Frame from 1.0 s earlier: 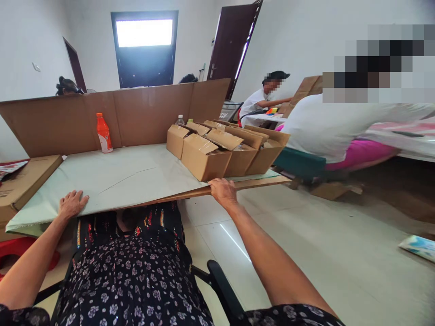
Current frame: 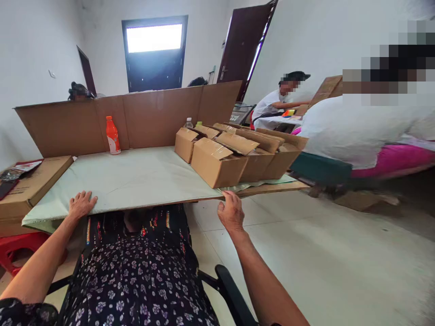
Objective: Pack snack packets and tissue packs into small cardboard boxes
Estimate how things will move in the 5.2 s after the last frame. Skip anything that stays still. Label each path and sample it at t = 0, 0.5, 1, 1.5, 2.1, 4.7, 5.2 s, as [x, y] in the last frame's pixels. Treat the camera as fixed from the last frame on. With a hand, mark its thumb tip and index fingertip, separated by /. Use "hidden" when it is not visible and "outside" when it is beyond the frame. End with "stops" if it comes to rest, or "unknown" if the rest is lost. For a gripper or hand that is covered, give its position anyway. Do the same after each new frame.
small cardboard box: [217, 163] [217, 163] [217, 163] [210, 154] [210, 157] [89, 179] [83, 167]
pink snack packet: hidden hidden hidden [209, 140] [205, 142] [129, 152] [127, 155]
right hand: [213, 197]/[218, 189] [216, 199]/[221, 192] [245, 174]/[244, 169] [214, 155]/[215, 146] [217, 150]/[212, 152] [132, 151]/[133, 150] [187, 134]/[189, 131]

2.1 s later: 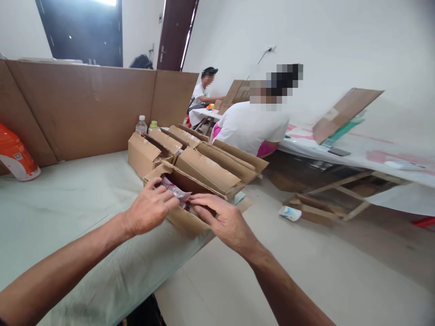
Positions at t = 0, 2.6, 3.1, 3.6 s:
small cardboard box: [180, 203] outside outside outside
small cardboard box: [145, 155] [145, 155] [144, 163] [129, 190]
pink snack packet: [177, 192] [46, 192] [43, 197] [43, 197]
small red snack packet: hidden [38, 184] [52, 173] [52, 173]
left hand: [172, 201]/[172, 208] outside unknown
right hand: [195, 205]/[185, 204] [53, 191]/[56, 185] [140, 155]/[143, 148] [129, 189]/[133, 196]

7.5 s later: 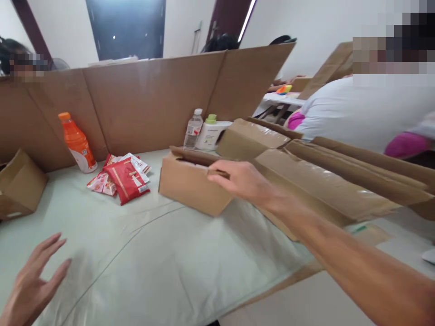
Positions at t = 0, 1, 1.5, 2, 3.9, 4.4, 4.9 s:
small cardboard box: [196, 182] [170, 303] [111, 269] [100, 276] hidden hidden hidden
long cardboard box: [306, 192] [306, 192] [306, 192] [306, 192] [306, 192] [306, 192] [264, 225]
purple tissue pack: hidden [197, 276] [185, 165] [109, 162] stops
purple tissue pack: hidden [160, 284] [101, 269] [101, 277] [106, 208] [96, 199] [96, 199]
left hand: [69, 259]/[66, 240] outside/[111, 263] [81, 325]/[45, 272] outside/[49, 275] unknown
right hand: [208, 174]/[206, 178] [198, 292]/[156, 258] [162, 165]/[163, 152] [110, 162]/[113, 163] [118, 198]/[118, 193] [220, 185]/[217, 178] unknown

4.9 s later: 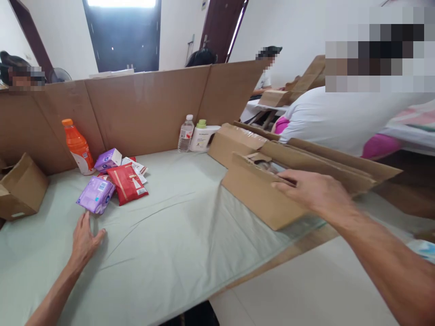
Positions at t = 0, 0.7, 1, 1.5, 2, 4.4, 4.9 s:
long cardboard box: [212, 228] [169, 268] [159, 261] [158, 269] [143, 285] [6, 225] [6, 225]
long cardboard box: [333, 172] [333, 172] [333, 172] [333, 172] [333, 172] [333, 172] [280, 207]
orange and white nut pouch: hidden [177, 276] [170, 269] [163, 266] hidden [141, 215] [141, 215]
white Super Meal packet: hidden hidden hidden [168, 248] [157, 258] [101, 176] [101, 176]
left hand: [101, 227]/[92, 211] [129, 318]/[109, 236] [129, 320]/[114, 240] outside/[118, 240] outside/[100, 258] unknown

